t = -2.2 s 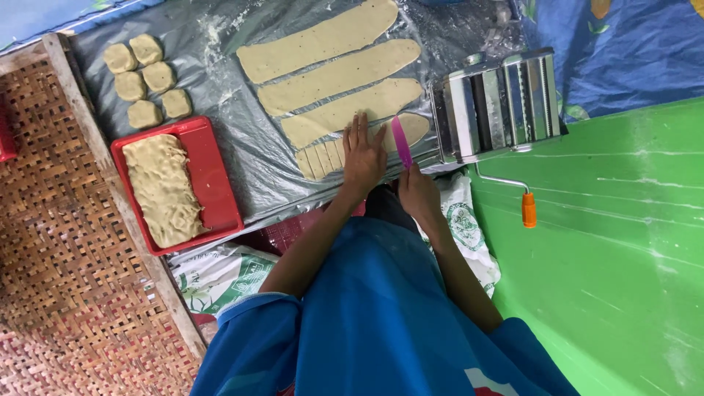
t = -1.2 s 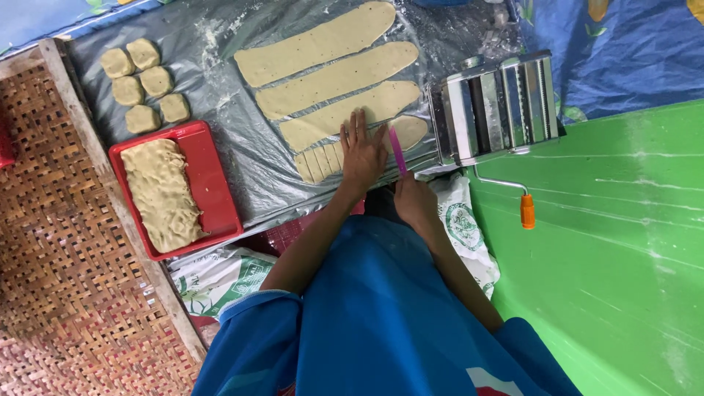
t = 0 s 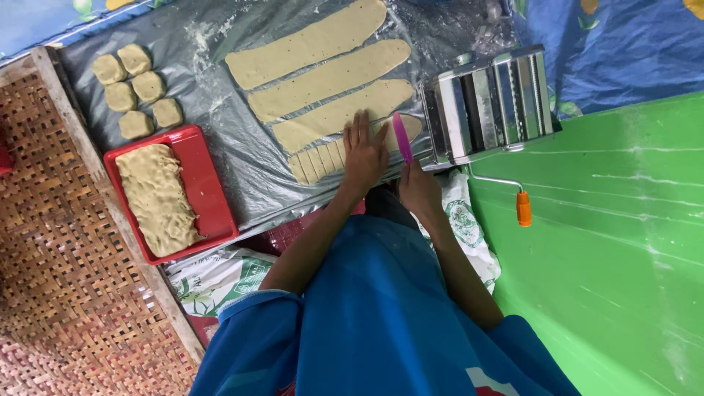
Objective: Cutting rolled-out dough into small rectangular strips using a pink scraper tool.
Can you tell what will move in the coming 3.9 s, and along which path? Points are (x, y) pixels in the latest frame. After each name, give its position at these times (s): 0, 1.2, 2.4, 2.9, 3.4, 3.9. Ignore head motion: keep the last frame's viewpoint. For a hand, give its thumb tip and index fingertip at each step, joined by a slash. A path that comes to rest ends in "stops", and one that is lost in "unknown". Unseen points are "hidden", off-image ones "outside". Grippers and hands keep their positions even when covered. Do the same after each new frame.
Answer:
pink plastic scraper: (403, 139) (400, 154) (408, 132) (405, 131) (407, 147) (415, 171)
right hand: (405, 164)/(407, 169) (401, 184)/(406, 187) (409, 160)/(415, 161) (409, 158)/(416, 157) (406, 173)/(413, 177) (414, 196)/(418, 202)

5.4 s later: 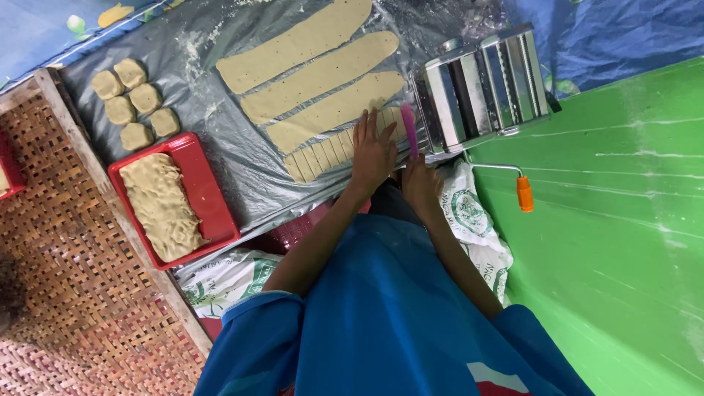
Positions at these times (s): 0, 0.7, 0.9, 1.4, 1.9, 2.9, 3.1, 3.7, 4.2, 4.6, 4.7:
pink plastic scraper: (410, 130) (418, 130) (425, 152) (428, 161) (396, 152) (331, 155) (324, 160) (318, 152) (285, 144) (277, 140) (279, 137)
small dough scrap: hidden hidden hidden (417, 125) (302, 182) hidden hidden (232, 209) hidden hidden hidden
left hand: (392, 142)/(396, 123) (406, 130)/(406, 113) (411, 126)/(410, 111) (418, 127)/(417, 123) (294, 185)/(297, 175) (217, 228)/(262, 232) (251, 225)/(267, 219) (236, 201)/(221, 200) (209, 203)/(212, 206) (219, 202)/(191, 204) (218, 201)/(192, 203)
right hand: (410, 159)/(417, 161) (410, 159)/(415, 159) (417, 184)/(418, 193) (423, 194)/(419, 203) (399, 181)/(397, 194) (346, 178)/(352, 188) (340, 186)/(346, 193) (336, 175)/(341, 181) (305, 170)/(313, 177) (296, 166)/(302, 174) (297, 164)/(302, 172)

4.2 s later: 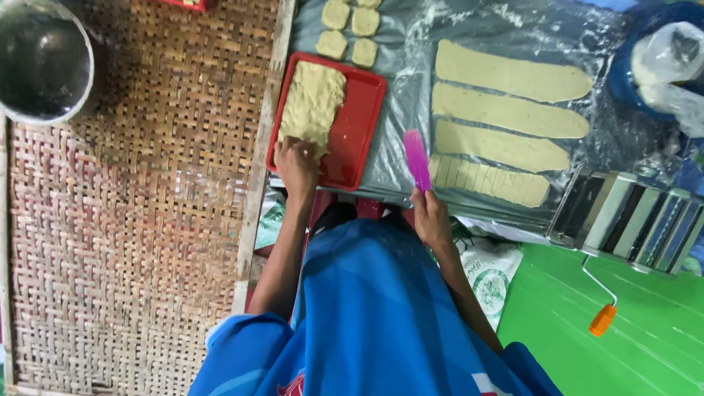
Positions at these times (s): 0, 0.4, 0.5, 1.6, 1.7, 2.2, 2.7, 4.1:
pink plastic scraper: (417, 160) (413, 151) (417, 150) (444, 157) (440, 150) (435, 141) (432, 139) (428, 167)
left hand: (314, 149)/(314, 153) (315, 152)/(296, 136) (316, 151)/(299, 136) (422, 140)/(424, 127) (422, 137)/(424, 124) (422, 138)/(425, 124) (424, 137)/(426, 126) (422, 137)/(422, 132)
right hand: (416, 192)/(413, 200) (411, 182)/(407, 191) (414, 182)/(409, 190) (434, 185)/(431, 194) (433, 175)/(433, 186) (431, 165)/(431, 174) (420, 169)/(422, 176) (419, 202)/(425, 203)

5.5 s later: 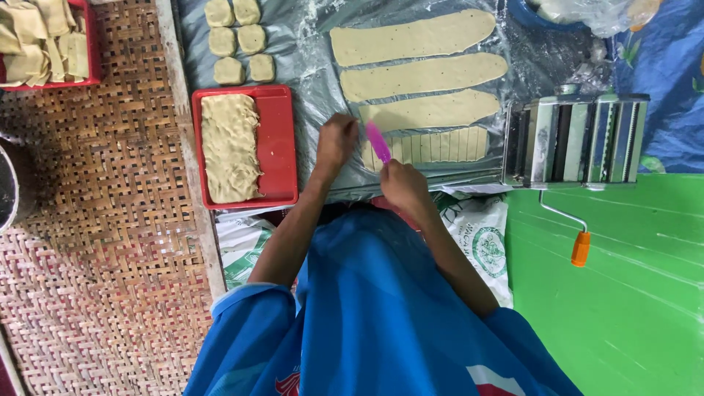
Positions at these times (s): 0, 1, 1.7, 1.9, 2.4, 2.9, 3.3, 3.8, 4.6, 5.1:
pink plastic scraper: (377, 142) (366, 118) (378, 125) (377, 126) (376, 125) (377, 132) (380, 145) (384, 153) (375, 127) (386, 124)
left hand: (357, 125)/(358, 121) (242, 184)/(241, 184) (296, 174)/(292, 163) (338, 163)/(339, 153) (361, 129)/(365, 115) (367, 131)/(365, 114) (369, 132)/(365, 113) (368, 133)/(363, 112) (364, 132)/(359, 109) (372, 136)/(373, 117)
right hand: (383, 170)/(385, 181) (376, 149)/(374, 160) (379, 154)/(384, 163) (378, 155)/(386, 162) (379, 154)/(388, 155) (378, 165)/(387, 167) (384, 174)/(390, 178) (389, 183)/(395, 187) (377, 157)/(384, 161) (387, 154)/(393, 158)

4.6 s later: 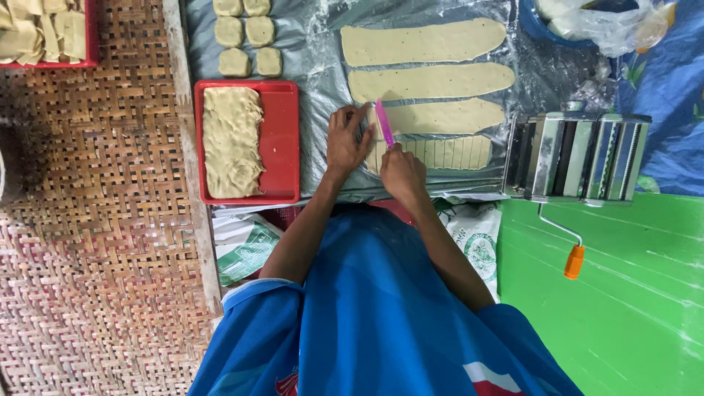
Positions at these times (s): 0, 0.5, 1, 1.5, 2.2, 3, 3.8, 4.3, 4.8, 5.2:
pink plastic scraper: (384, 123) (394, 121) (392, 121) (391, 123) (393, 140) (400, 152) (402, 123) (401, 125) (397, 122) (399, 129)
left hand: (373, 127)/(370, 105) (381, 132)/(383, 113) (383, 138)/(383, 113) (384, 139)/(384, 111) (385, 140)/(384, 112) (379, 134)/(371, 107) (384, 136)/(384, 114) (393, 142)/(390, 114) stops
right hand: (384, 154)/(390, 158) (394, 151)/(399, 156) (392, 150)/(398, 155) (391, 152)/(398, 155) (391, 169)/(397, 174) (400, 181)/(406, 185) (401, 154)/(405, 159) (401, 153)/(405, 157) (396, 153)/(403, 154) (399, 160)/(404, 163)

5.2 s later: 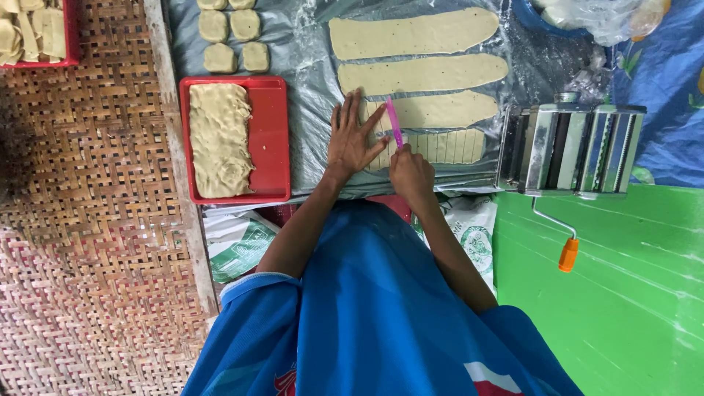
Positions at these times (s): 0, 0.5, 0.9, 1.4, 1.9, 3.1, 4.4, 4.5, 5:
pink plastic scraper: (394, 122) (399, 140) (398, 135) (399, 115) (402, 113) (400, 125) (400, 116) (407, 116) (413, 117)
left hand: (391, 140)/(387, 106) (392, 140)/(388, 107) (392, 140)/(389, 107) (389, 143)/(388, 110) (390, 148)/(392, 110) (381, 141)/(375, 104) (382, 141)/(374, 107) (382, 142)/(375, 107) (407, 141)/(401, 109)
right hand: (394, 154)/(400, 156) (401, 170)/(407, 173) (401, 163)/(406, 168) (398, 145)/(400, 154) (402, 139)/(407, 145) (398, 155)/(405, 161) (400, 145)/(406, 151) (405, 147)/(410, 154) (413, 147)/(418, 154)

